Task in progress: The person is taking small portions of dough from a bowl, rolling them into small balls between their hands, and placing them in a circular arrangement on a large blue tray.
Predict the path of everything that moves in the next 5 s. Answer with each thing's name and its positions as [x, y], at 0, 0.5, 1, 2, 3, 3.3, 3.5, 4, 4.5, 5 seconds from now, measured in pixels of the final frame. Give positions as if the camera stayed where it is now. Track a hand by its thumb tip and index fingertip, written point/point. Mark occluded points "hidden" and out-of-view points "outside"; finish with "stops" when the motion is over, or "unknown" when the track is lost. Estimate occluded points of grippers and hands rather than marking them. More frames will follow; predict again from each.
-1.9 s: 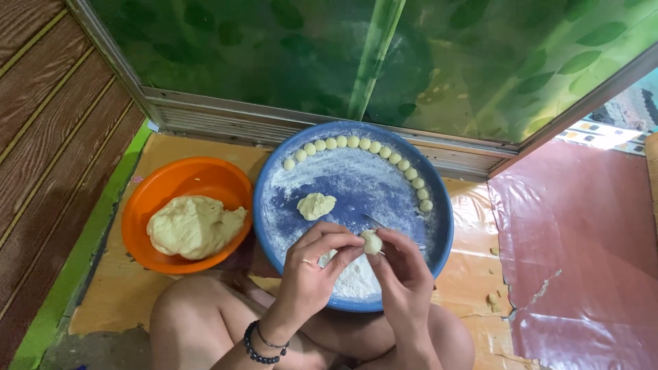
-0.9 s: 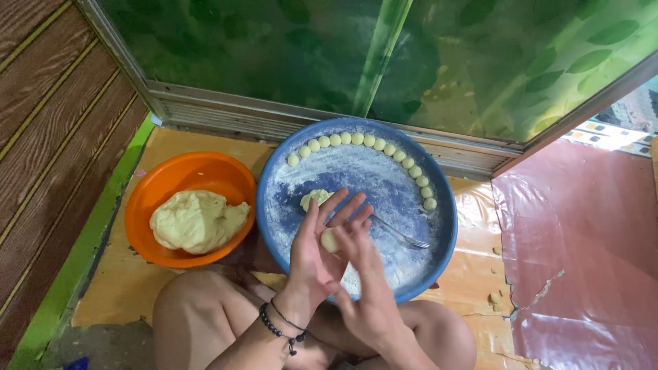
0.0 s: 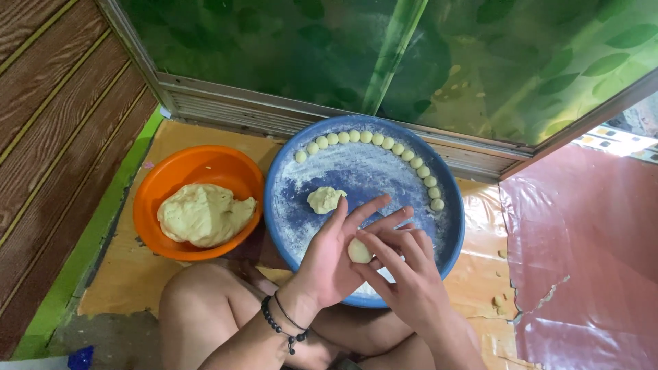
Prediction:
small round dough ball: [360, 251] [353, 246] [351, 247] [354, 250] [358, 251] [355, 253] [355, 253] [354, 255] [355, 262] [353, 271]
left hand: [341, 197]/[390, 197] [341, 201]/[375, 196] [333, 201]/[373, 200] [339, 204]/[372, 202] [342, 204]/[380, 198] [341, 206]/[371, 203] [337, 205]/[375, 200] [336, 204]/[377, 205] [344, 214]/[375, 215] [348, 227]/[381, 229]
right hand: [358, 266]/[360, 237] [357, 270]/[365, 229] [358, 272]/[357, 232] [350, 279]/[358, 236] [354, 271]/[359, 231] [358, 278]/[354, 236] [354, 274]/[359, 229] [356, 272]/[357, 235] [357, 281]/[351, 241] [364, 286]/[355, 258]

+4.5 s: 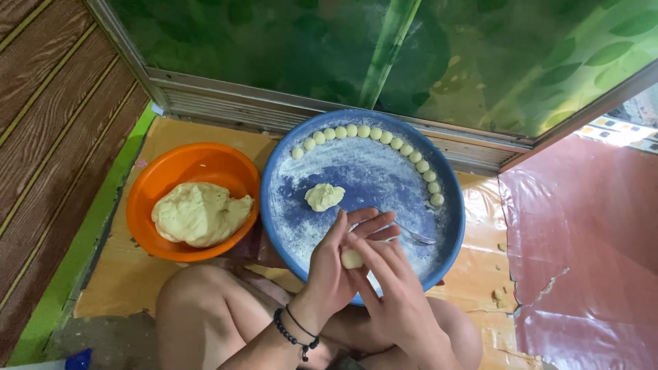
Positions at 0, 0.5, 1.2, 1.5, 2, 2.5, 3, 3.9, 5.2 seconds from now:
small round dough ball: [352, 259] [352, 268] [449, 222] stops
small rough lump of dough: [324, 196] [324, 196] [324, 196] [324, 196] [324, 196] [324, 196] [324, 196] [346, 195] [385, 260]
left hand: [340, 211]/[372, 212] [344, 224]/[377, 226] [347, 254]/[352, 266] [349, 255]/[354, 265] [350, 253]/[352, 257] [327, 240]/[333, 250] [328, 240]/[335, 244] [340, 242]/[331, 224] [404, 284]/[390, 277]
right hand: [354, 279]/[347, 239] [361, 284]/[351, 256] [453, 229]/[452, 217] [449, 225]/[451, 212] [446, 228]/[449, 210] [320, 180]/[319, 161] [303, 157]/[304, 144] [348, 205]/[349, 183] [412, 261]/[412, 243]

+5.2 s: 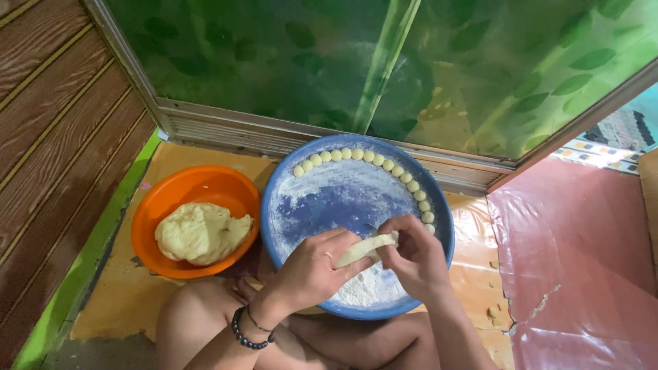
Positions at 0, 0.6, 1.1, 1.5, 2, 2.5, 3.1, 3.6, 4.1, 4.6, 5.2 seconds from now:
small rough lump of dough: [362, 250] [354, 280] [352, 280] [339, 277] [328, 221] stops
small smooth piece of dough: hidden hidden hidden [386, 270] [419, 237] [394, 244] [356, 254] [372, 254] [375, 255] [372, 259] [338, 300]
left hand: [371, 262]/[361, 257] [364, 308]/[357, 283] [358, 286]/[351, 280] [350, 286]/[350, 280] [333, 228]/[334, 216] [319, 206]/[343, 193] [352, 232]/[376, 217] [373, 250]/[372, 247] [370, 254]/[367, 249] [377, 280]/[369, 222] [341, 305]/[341, 301]
right hand: [384, 251]/[383, 235] [376, 289]/[366, 272] [364, 285]/[368, 279] [378, 278]/[379, 271] [420, 233]/[421, 218] [316, 295]/[325, 246] [357, 265]/[355, 243] [366, 274]/[376, 244] [375, 272]/[383, 238] [388, 262]/[389, 252] [353, 301]/[353, 296]

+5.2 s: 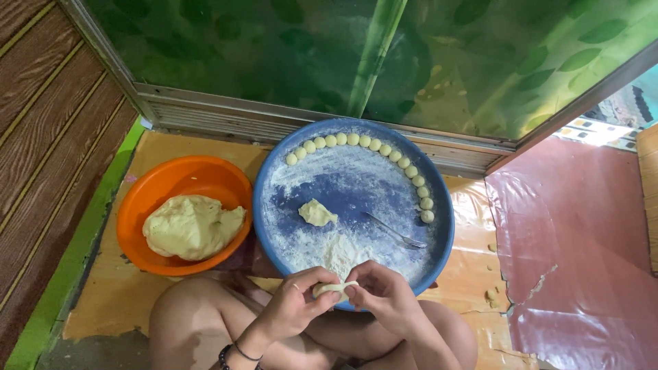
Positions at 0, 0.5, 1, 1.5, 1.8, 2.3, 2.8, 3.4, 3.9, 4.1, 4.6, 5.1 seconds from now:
small smooth piece of dough: [334, 290] [276, 285] [297, 277] [324, 268] hidden hidden hidden [360, 241] [361, 239] [358, 244] [358, 245] [368, 243]
left hand: [337, 296]/[337, 291] [272, 288]/[280, 256] [268, 270]/[280, 259] [329, 248]/[335, 221] [302, 231]/[332, 202] [302, 229]/[350, 203] [348, 229]/[388, 225] [362, 245]/[355, 235] [364, 249]/[361, 239] [362, 246]/[359, 247] [359, 261]/[358, 246] [367, 256]/[356, 267]
right hand: [349, 290]/[349, 285] [333, 212]/[336, 206] [321, 228]/[315, 211] [334, 241]/[335, 219] [288, 291]/[300, 225] [298, 313]/[304, 242] [354, 254]/[366, 202] [355, 253]/[366, 239] [371, 248]/[365, 248] [357, 258]/[361, 238] [363, 252]/[368, 225] [374, 249]/[360, 236]

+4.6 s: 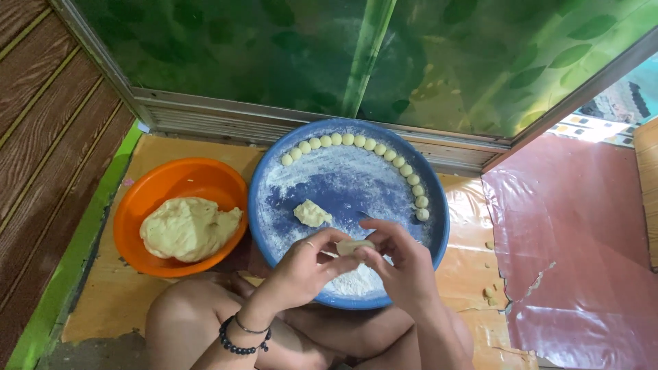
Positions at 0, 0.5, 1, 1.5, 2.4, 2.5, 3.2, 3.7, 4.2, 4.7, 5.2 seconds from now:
small smooth piece of dough: [354, 248] [363, 245] [368, 240] [358, 245] [356, 249] [356, 249] [353, 253] [355, 244] [361, 236] [353, 229] [367, 229]
left hand: [355, 264]/[354, 249] [362, 259]/[352, 270] [362, 268]/[363, 275] [340, 248]/[358, 260] [349, 267]/[347, 254] [349, 267]/[348, 245] [352, 266]/[348, 244] [347, 254]/[341, 241] [352, 251]/[345, 244] [350, 252]/[353, 242] [352, 265]/[365, 252]
right hand: [359, 255]/[363, 228] [369, 251]/[355, 239] [379, 222]/[368, 217] [356, 257]/[350, 234] [371, 255]/[372, 241] [372, 254]/[370, 241] [363, 266]/[354, 255] [365, 260]/[370, 246] [367, 250]/[380, 244] [364, 260]/[365, 242] [377, 246]/[383, 235]

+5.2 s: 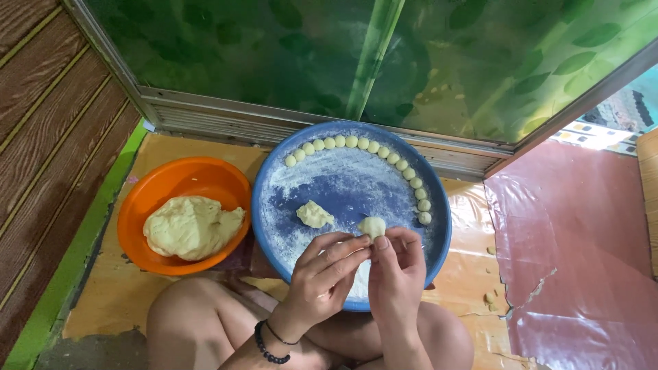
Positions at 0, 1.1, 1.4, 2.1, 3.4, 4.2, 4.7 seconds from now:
small smooth piece of dough: [372, 228] [366, 236] [366, 237] [363, 235] [371, 243] stops
left hand: [357, 264]/[370, 251] [357, 249]/[355, 241] [356, 249]/[354, 239] [357, 245]/[355, 235] [356, 252]/[357, 242] [355, 250]/[352, 242] [358, 251]/[353, 245]
right hand: [382, 245]/[388, 235] [379, 249]/[379, 234] [375, 247]/[377, 236] [369, 255]/[357, 242] [385, 250]/[369, 230] [364, 262]/[370, 227] [365, 263]/[373, 229]

